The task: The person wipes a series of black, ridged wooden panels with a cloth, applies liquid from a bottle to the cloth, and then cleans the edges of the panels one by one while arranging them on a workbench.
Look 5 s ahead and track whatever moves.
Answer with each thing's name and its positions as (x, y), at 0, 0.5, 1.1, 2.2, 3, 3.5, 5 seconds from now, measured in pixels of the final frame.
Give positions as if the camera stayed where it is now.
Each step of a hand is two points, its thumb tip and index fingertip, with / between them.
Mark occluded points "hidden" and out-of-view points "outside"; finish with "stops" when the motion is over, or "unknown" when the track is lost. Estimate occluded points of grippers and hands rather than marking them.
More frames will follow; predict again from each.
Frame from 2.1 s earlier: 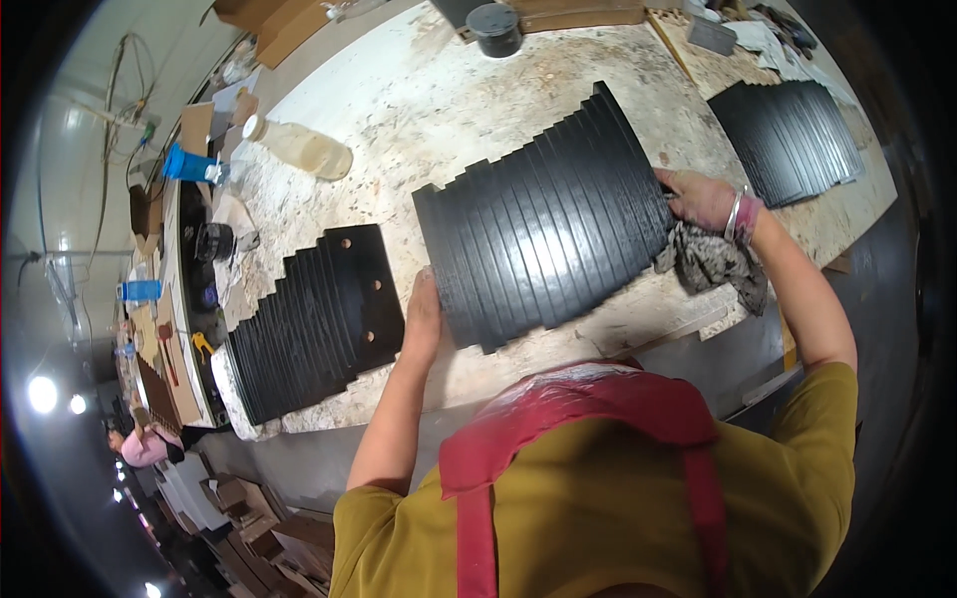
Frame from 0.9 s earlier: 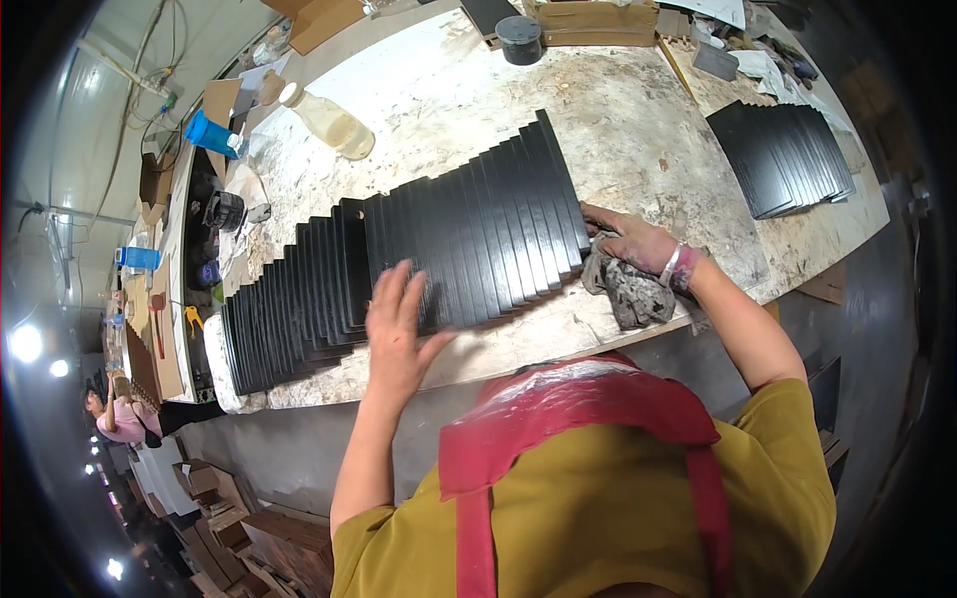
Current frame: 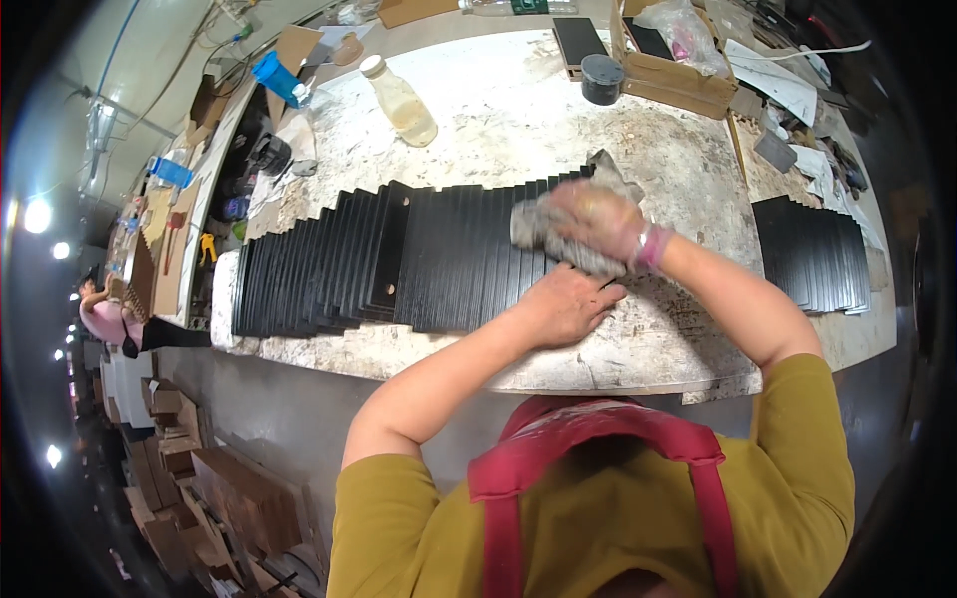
stained gray cloth: (565, 227) (542, 159) (610, 118) (694, 131) (700, 167) (709, 176) (565, 121)
white-capped bottle of yellowish liquid: (401, 103) (401, 103) (401, 103) (401, 103) (401, 103) (401, 103) (486, 116)
left hand: (607, 313)/(621, 292) (617, 311)/(630, 299) (579, 223)/(587, 199) (622, 206)/(636, 170) (626, 114)/(604, 95) (658, 150)/(675, 160) (472, 132)/(473, 84)
right hand: (561, 219)/(553, 196) (529, 182)/(524, 159) (626, 124)/(621, 94) (762, 136)/(754, 109) (837, 126)/(819, 116) (817, 126)/(779, 77) (595, 107)/(575, 101)

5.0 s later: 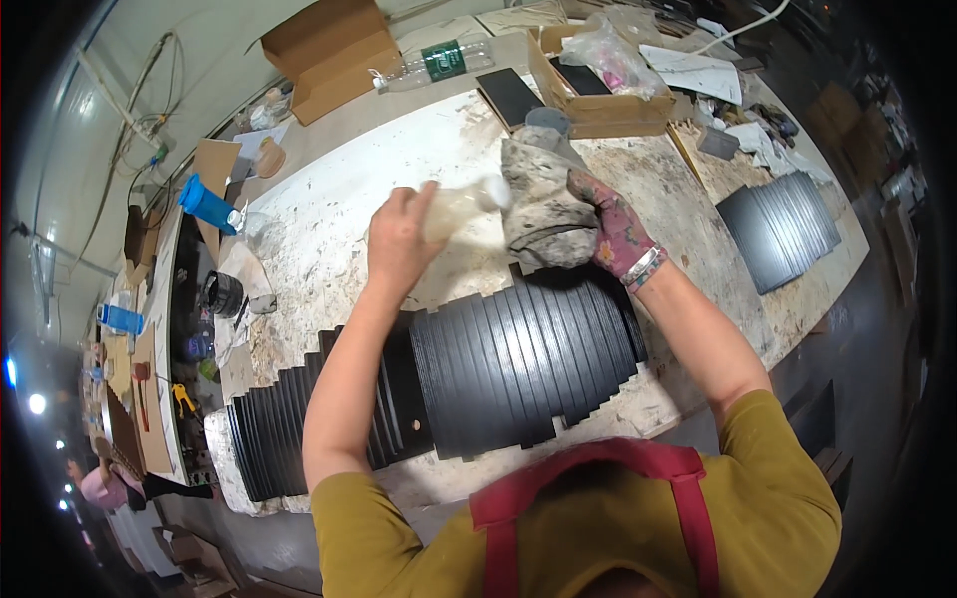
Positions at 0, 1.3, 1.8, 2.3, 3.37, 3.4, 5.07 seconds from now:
stained gray cloth: (544, 202) (547, 234) (642, 192) (441, 272) (408, 292) (392, 314) (415, 287)
white-capped bottle of yellowish liquid: (449, 212) (426, 191) (445, 164) stops
left hand: (439, 234)/(430, 182) (431, 196)/(469, 157) (466, 172)/(422, 139) (492, 455)/(486, 425) (494, 445)/(497, 423) (495, 446)/(496, 423) (486, 451)/(437, 436)
right hand: (576, 181)/(545, 175) (580, 199)/(539, 200) (681, 195)/(645, 182) (504, 311)/(478, 290) (415, 320)/(408, 312) (418, 340)/(408, 332) (424, 321)/(416, 310)

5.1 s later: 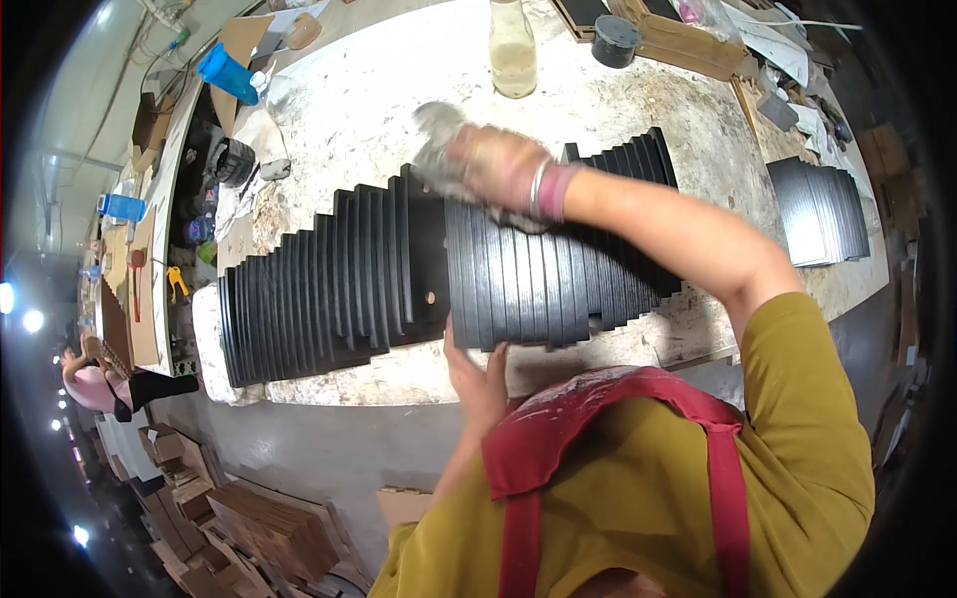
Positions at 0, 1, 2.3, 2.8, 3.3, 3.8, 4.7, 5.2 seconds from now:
stained gray cloth: (453, 154) (509, 164) (527, 137) (472, 151) (524, 144) (670, 170) (650, 164) (652, 178)
stack of black wooden panels: (561, 254) (561, 252) (560, 249) (553, 258) (567, 252) (576, 243) (587, 250) (580, 245)
left hand: (497, 353)/(447, 327) (513, 339)/(510, 311) (531, 340)/(528, 292) (533, 352)/(544, 300) (529, 348)/(538, 294) (476, 268)/(462, 210) (477, 130)/(460, 97) (510, 246)/(468, 211)
right hand: (458, 192)/(449, 181) (498, 163)/(491, 140) (500, 127)/(493, 104) (495, 191)/(488, 191) (513, 139)/(505, 123) (674, 176)/(681, 149) (651, 189)/(658, 165) (657, 183)/(657, 156)

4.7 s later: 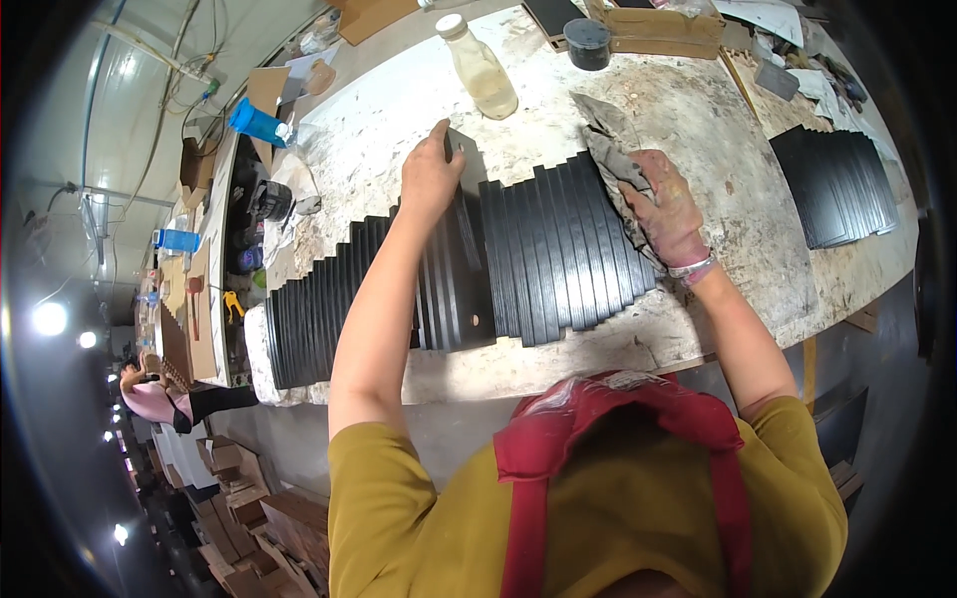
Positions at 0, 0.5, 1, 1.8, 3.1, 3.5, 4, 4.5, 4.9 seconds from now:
stained gray cloth: (619, 161) (628, 175) (673, 176) (455, 174) (461, 160) (456, 138) (514, 84) (704, 195) (639, 150)
left hand: (460, 154)/(444, 126) (492, 257)/(457, 229) (539, 293)/(505, 251) (682, 303)/(679, 273) (676, 289)/(677, 254) (670, 289)/(673, 255) (660, 270)/(665, 241) (629, 170)/(636, 151) (663, 309)/(660, 286)
right hand: (624, 187)/(628, 161) (630, 179)/(632, 151) (698, 162)/(666, 155) (490, 188)/(481, 179) (476, 184)/(465, 179) (468, 174)/(456, 166) (500, 82)/(496, 59) (705, 209)/(707, 172) (645, 196)/(634, 162)

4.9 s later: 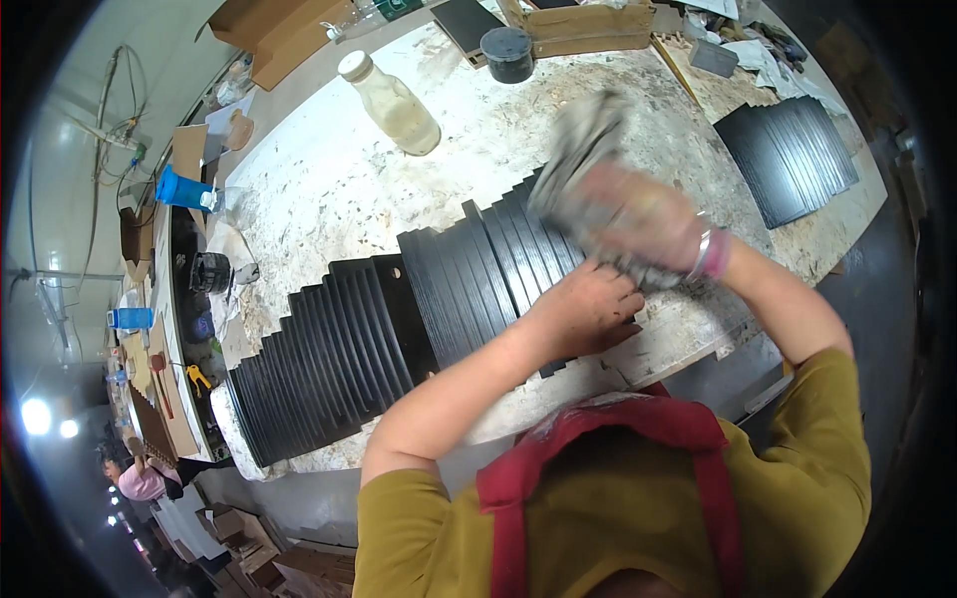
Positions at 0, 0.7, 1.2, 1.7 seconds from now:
stained gray cloth: (583, 172) (486, 179) (453, 138) (552, 154)
stack of black wooden panels: (505, 277) (514, 284) (516, 275) (522, 302)
left hand: (628, 331)/(622, 309) (636, 328)/(632, 307) (644, 323)/(639, 297) (490, 141)/(493, 137)
right hand: (595, 221)/(578, 185) (487, 192)/(472, 180) (452, 110)/(440, 100) (592, 108)/(575, 92)

